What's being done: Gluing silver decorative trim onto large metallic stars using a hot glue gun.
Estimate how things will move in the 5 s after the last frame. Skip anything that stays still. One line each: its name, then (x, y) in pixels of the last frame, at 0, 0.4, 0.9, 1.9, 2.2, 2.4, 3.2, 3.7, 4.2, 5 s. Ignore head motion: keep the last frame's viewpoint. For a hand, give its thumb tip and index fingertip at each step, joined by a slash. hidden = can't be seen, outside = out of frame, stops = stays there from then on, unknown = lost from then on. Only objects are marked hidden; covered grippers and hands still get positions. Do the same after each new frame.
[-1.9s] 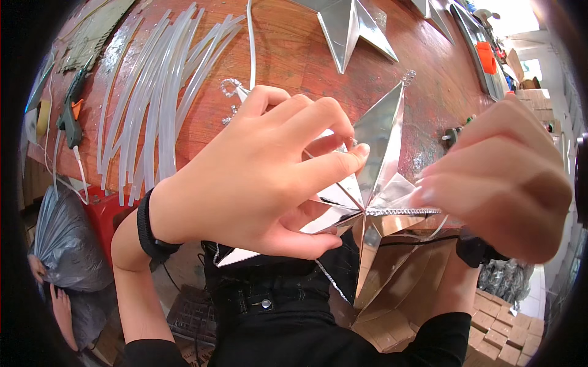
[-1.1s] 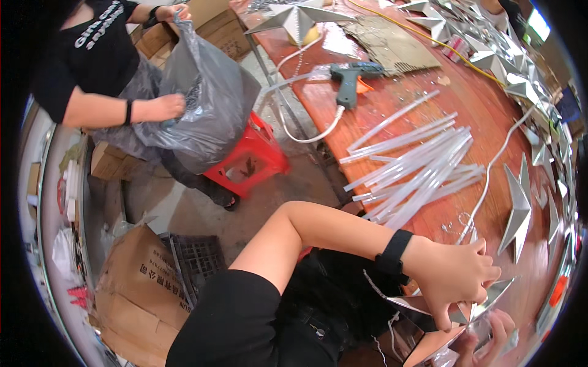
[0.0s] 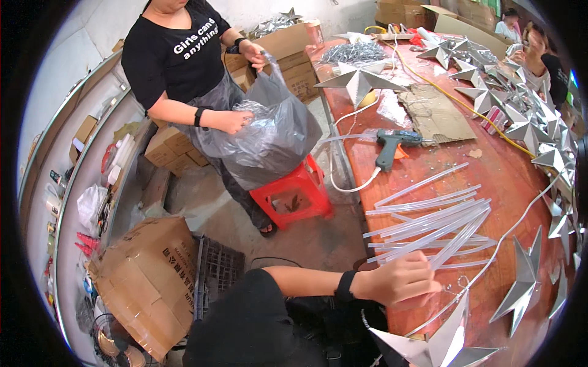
left hand: (431, 288)/(438, 286) (429, 295)/(437, 292) (428, 301)/(435, 299) (424, 303)/(430, 299) (427, 302)/(434, 298) (419, 300)/(428, 298) (261, 157)/(252, 157) (245, 136)/(226, 137) (261, 123)/(232, 119) (246, 109)/(219, 112)

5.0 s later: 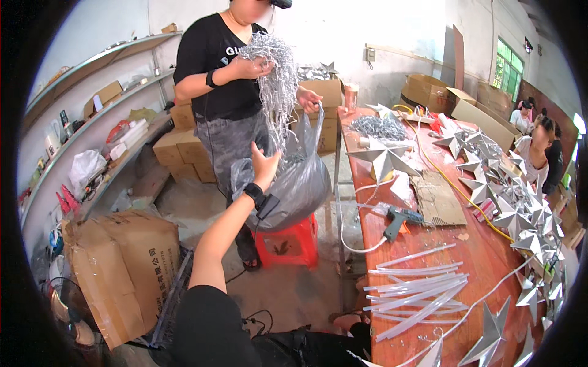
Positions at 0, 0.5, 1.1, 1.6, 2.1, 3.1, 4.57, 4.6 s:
left hand: (279, 151)/(252, 143) (284, 179)/(291, 157) (291, 151)/(281, 143) (287, 118)/(269, 117) (295, 133)/(269, 129) (256, 110)/(267, 122) (195, 353)/(211, 365) (208, 364)/outside

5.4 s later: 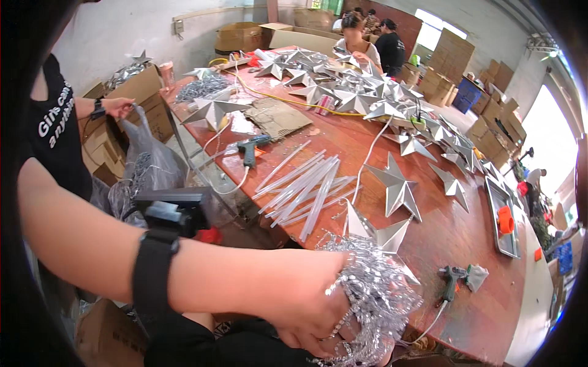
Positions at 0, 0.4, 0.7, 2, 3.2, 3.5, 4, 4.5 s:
large silver metallic star: (381, 239) (381, 239) (381, 239) (381, 239) (381, 239) (381, 239) (372, 222) (377, 213)
dark green hot glue gun: (450, 280) (450, 280) (450, 280) (450, 280) (446, 288) (455, 285) (455, 274) (430, 279)
tangled bundle of silver trim: (372, 298) (337, 283) (324, 261) (347, 145) stops
left hand: (292, 346)/(321, 352) (292, 288)/(320, 291) (257, 251)/(285, 289) (332, 165)/(330, 162) (353, 312)/(369, 239) (348, 299)/(341, 240) (326, 268)/(346, 239) (338, 251)/(351, 234)
right hand: (356, 311)/(385, 285) (339, 294)/(348, 270) (322, 279)/(352, 231) (430, 298)/(428, 290) (441, 297)/(460, 292) (452, 283)/(463, 283) (462, 293)/(466, 257) (449, 320)/(407, 302)

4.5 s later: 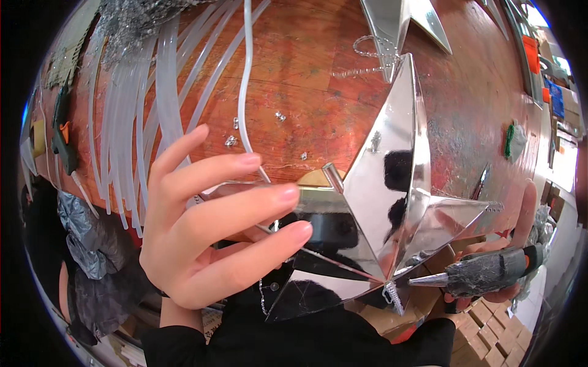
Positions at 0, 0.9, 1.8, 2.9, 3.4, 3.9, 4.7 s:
large silver metallic star: (381, 252) (496, 355) (407, 289) (412, 280) (438, 278) (418, 270) (478, 247)
dark green hot glue gun: (487, 272) (466, 263) (475, 259) (476, 256) (484, 247) (489, 247) (497, 233)
left hand: (284, 235)/(291, 227) (325, 333)/(289, 230) (327, 278)/(313, 194) (329, 278)/(300, 194) (329, 276)/(300, 196) (325, 276)/(313, 190) (325, 285)/(302, 192)
right hand: (486, 319)/(441, 306) (505, 280)/(482, 162) (523, 262)/(476, 168) (509, 211)/(487, 189) (511, 229)/(493, 198) (522, 241)/(505, 179) (528, 243)/(507, 179)

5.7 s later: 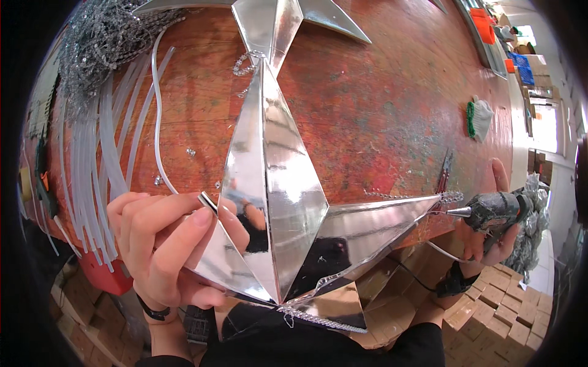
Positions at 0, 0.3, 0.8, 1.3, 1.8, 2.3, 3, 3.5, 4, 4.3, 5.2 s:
dark green hot glue gun: (493, 211) (489, 209) (487, 189) (460, 153) stops
silver beaded trim strand: (448, 196) (448, 196) (448, 196) (448, 196) (482, 215) (495, 204) (509, 199) (510, 171) (507, 174) (507, 183) (533, 242)
left hand: (233, 263)/(196, 218) (238, 275)/(202, 214) (228, 229)/(209, 213) (226, 282)/(197, 217) (224, 270)/(194, 217) (222, 298)/(189, 214) (227, 299)/(196, 214) (228, 298)/(198, 214) (230, 300)/(196, 213) (228, 300)/(196, 215) (237, 296)/(207, 216)
right hand: (523, 224)/(492, 162) (522, 219)/(494, 160) (502, 200)/(500, 166) (433, 223)/(441, 169) (507, 233)/(506, 225) (542, 208)/(536, 203) (568, 210)/(559, 186) (532, 203)/(552, 147) (528, 166)/(543, 150) (538, 168)/(545, 156) unknown

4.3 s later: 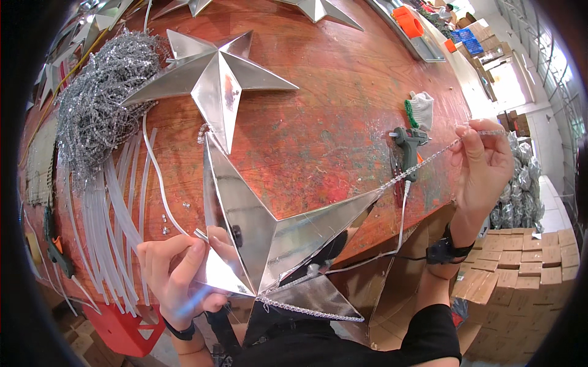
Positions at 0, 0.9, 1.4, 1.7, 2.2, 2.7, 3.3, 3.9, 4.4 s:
large silver metallic star: (257, 269) (264, 269) (272, 271) (264, 271) stops
silver beaded trim strand: (436, 154) (462, 187) (402, 244) (349, 249) (339, 269) (337, 267) (335, 264) (340, 262) (336, 259)
left hand: (232, 304)/(198, 245) (239, 301)/(205, 245) (241, 300)/(215, 248) (240, 299)/(214, 247) (239, 306)/(207, 247) (242, 304)/(216, 249) stops
right hand: (465, 128)/(471, 114) (537, 193)/(532, 153) (394, 320)/(444, 300) (278, 298)/(282, 331) (266, 313)/(268, 322) (265, 310)/(263, 311) (266, 307)/(259, 306) (280, 307)/(265, 305) (274, 307)/(259, 299)

